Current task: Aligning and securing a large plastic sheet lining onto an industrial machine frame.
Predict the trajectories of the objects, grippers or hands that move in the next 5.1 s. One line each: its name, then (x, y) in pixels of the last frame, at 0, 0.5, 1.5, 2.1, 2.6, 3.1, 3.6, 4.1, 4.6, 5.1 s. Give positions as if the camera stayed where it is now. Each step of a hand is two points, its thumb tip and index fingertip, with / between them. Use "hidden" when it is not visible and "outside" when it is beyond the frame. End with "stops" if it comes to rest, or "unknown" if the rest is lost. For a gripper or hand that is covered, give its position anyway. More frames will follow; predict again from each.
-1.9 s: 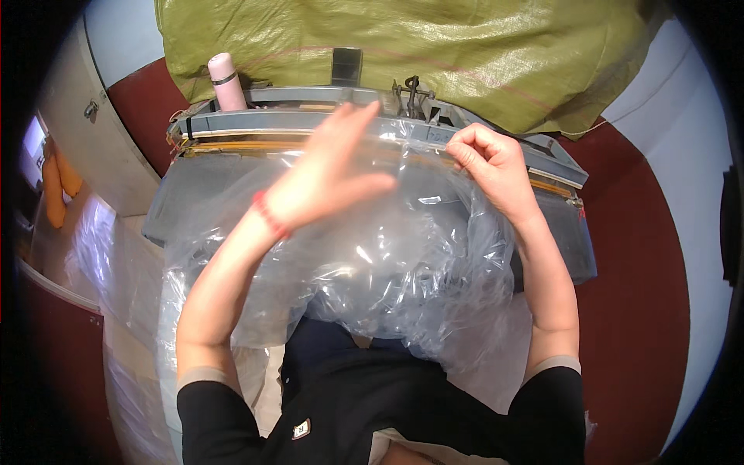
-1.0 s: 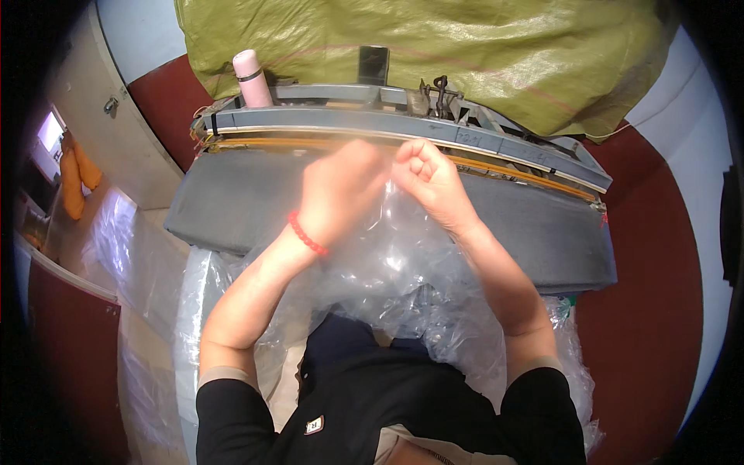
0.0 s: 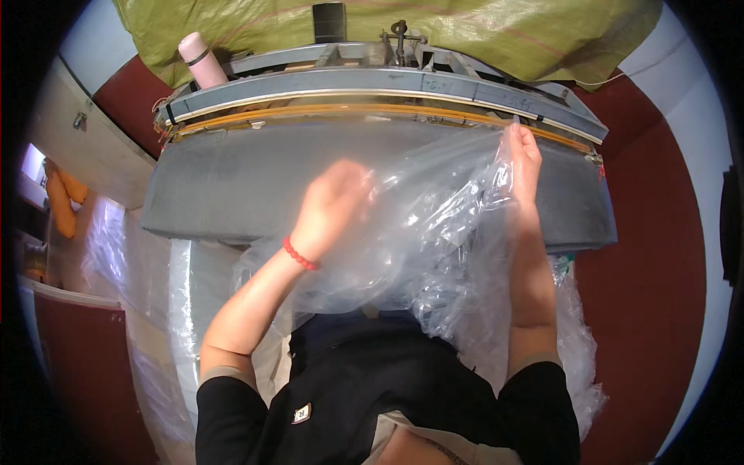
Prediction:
large clear plastic sheet: (418, 238) (379, 292) (322, 245) (434, 254) (451, 252) (462, 256) (389, 286) (345, 255) (346, 252) (332, 235)
left hand: (372, 196)/(373, 181) (219, 308)/(225, 300) (187, 176)/(176, 167) (397, 156)/(401, 155) (521, 325)/(522, 321) (490, 347)/(495, 339) (215, 330)/(223, 321) (131, 260)/(137, 251) (195, 183)/(200, 155) (235, 178)/(231, 156)
right hand: (515, 128)/(506, 132) (637, 247)/(635, 248) (612, 208)/(616, 211) (605, 200)/(606, 207) (599, 194)/(600, 202) (600, 194)/(601, 200) (602, 195)/(603, 200) (605, 195)/(607, 202) stops

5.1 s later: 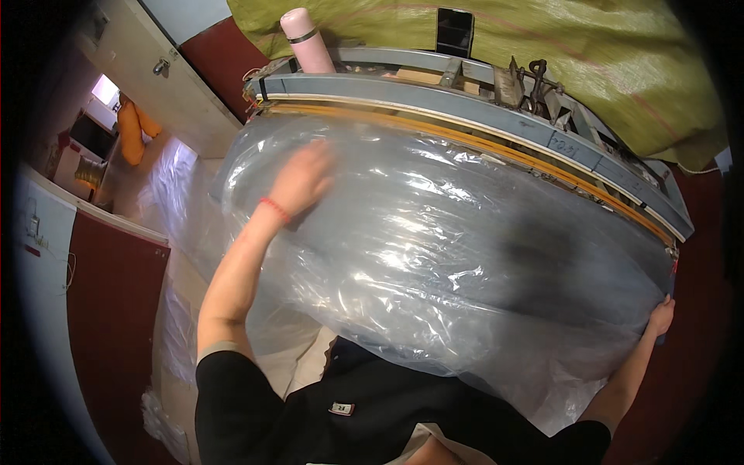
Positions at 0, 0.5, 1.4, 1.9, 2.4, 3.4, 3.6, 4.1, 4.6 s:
large clear plastic sheet: (413, 262) (410, 277) (448, 285) (500, 252) (500, 250) (381, 289) (388, 302) (442, 316) (466, 278)
left hand: (327, 176)/(328, 151) (320, 191)/(316, 165) (337, 151)/(332, 149) (287, 110)/(287, 114) (279, 111)/(280, 115) (276, 208)/(278, 201) (283, 230)/(282, 221) (234, 237)/(239, 231) (259, 142)/(248, 133)
right hand: (669, 295)/(668, 301) (669, 294)/(668, 301) (679, 337)/(677, 333) (667, 241)/(664, 244) (675, 247)/(670, 245) (421, 189)/(432, 151) (394, 201)/(400, 194) (678, 345)/(674, 350) (668, 316)/(666, 321)

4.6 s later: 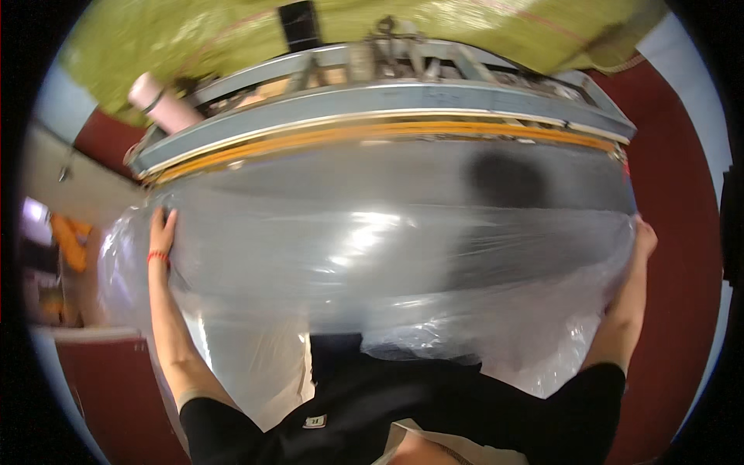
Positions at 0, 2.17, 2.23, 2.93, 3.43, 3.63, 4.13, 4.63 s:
large clear plastic sheet: (395, 273) (364, 284) (363, 283) (371, 284) (415, 258) (409, 243) (420, 236) (407, 264)
left hand: (161, 215)/(150, 210) (213, 279)/(203, 256) (208, 271)/(200, 253) (243, 190)/(235, 182) (174, 181)/(182, 189) (176, 174)/(179, 179) (176, 168)/(177, 173) (176, 202)/(178, 201)
right hand: (636, 215)/(636, 220) (634, 208)/(637, 210) (637, 210)/(638, 212) (656, 222)/(652, 222) (639, 171)/(633, 171) (608, 150)/(608, 154) (613, 145)/(613, 147) (637, 177)/(637, 176)

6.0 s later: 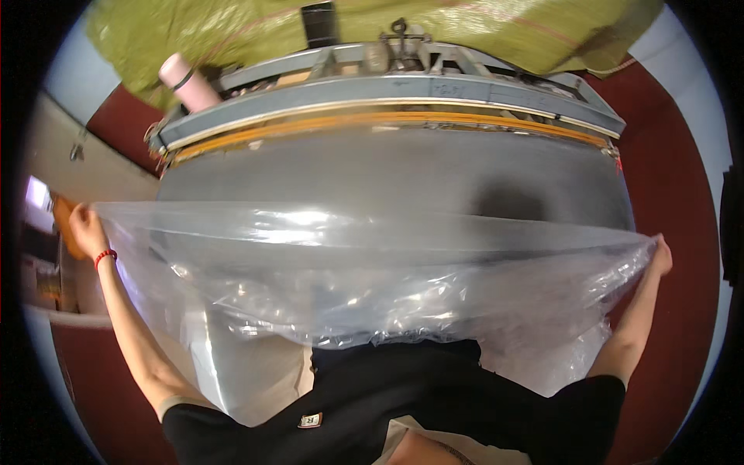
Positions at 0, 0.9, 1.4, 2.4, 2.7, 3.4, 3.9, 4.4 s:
large clear plastic sheet: (378, 279) (457, 260) (496, 253) (401, 276) (404, 271) (422, 222) (417, 219) (422, 238)
left hand: (90, 207)/(89, 208) (442, 211)/(446, 206) (543, 344)/(550, 341) (299, 228)/(299, 209) (307, 185)/(300, 175) (209, 144)/(214, 154) (200, 147)/(209, 146) (293, 154)/(301, 165)
right hand: (660, 234)/(655, 239) (635, 218)/(637, 221) (630, 210)/(631, 213) (627, 203)/(631, 210) (655, 214)/(647, 213) (585, 134)/(583, 138) (591, 137)/(591, 140) (657, 207)/(662, 210)

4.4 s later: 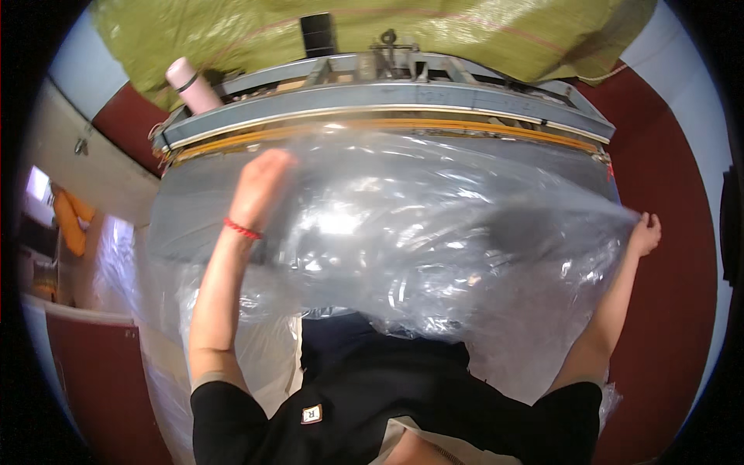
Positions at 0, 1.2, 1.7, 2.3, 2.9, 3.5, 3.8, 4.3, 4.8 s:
large clear plastic sheet: (407, 238) (343, 236) (365, 251) (444, 242) (403, 290) (365, 276) (350, 254) (364, 262) (374, 276)
left hand: (287, 155)/(294, 166) (253, 214)/(235, 192) (212, 185)/(200, 170) (545, 298)/(558, 268) (303, 353)/(323, 340) (129, 252)/(123, 239) (81, 190)/(78, 183) (242, 215)/(243, 202) (264, 203)/(258, 201)
right hand: (647, 211)/(653, 213) (531, 126)/(525, 126) (629, 223)/(631, 223) (616, 202)/(616, 209) (621, 207)/(621, 212) (620, 203)/(621, 209) (617, 200)/(619, 207) (621, 204)/(622, 210) (635, 210)/(631, 209)

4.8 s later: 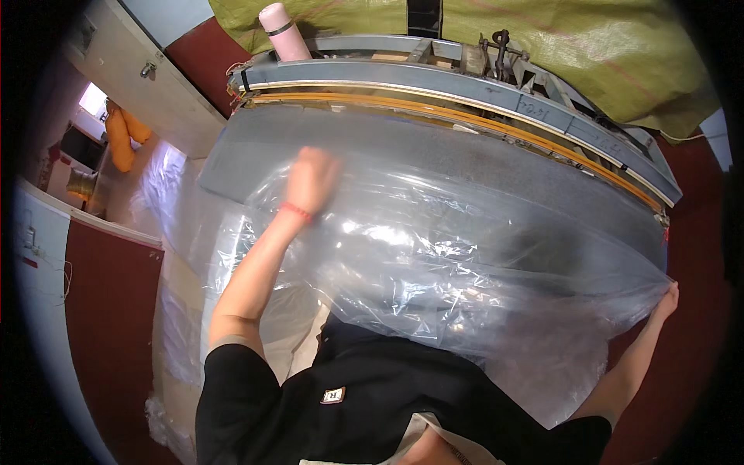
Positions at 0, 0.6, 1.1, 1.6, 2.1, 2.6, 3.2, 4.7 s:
large clear plastic sheet: (424, 267) (447, 272) (477, 229) (474, 225) (425, 224) (435, 250) (443, 268) (441, 240)
left hand: (337, 165)/(332, 162) (332, 155)/(330, 152) (282, 98)/(282, 106) (281, 98)/(284, 101) (260, 115)/(257, 113) (286, 202)/(285, 182) (283, 237)/(282, 228) (338, 123)/(333, 120)
right hand: (675, 283)/(672, 280) (689, 299)/(686, 295) (653, 201)/(649, 204) (661, 212)/(660, 212) (531, 117)/(543, 110) (611, 221)/(614, 227) (640, 253)/(641, 258) (644, 252)/(644, 259)

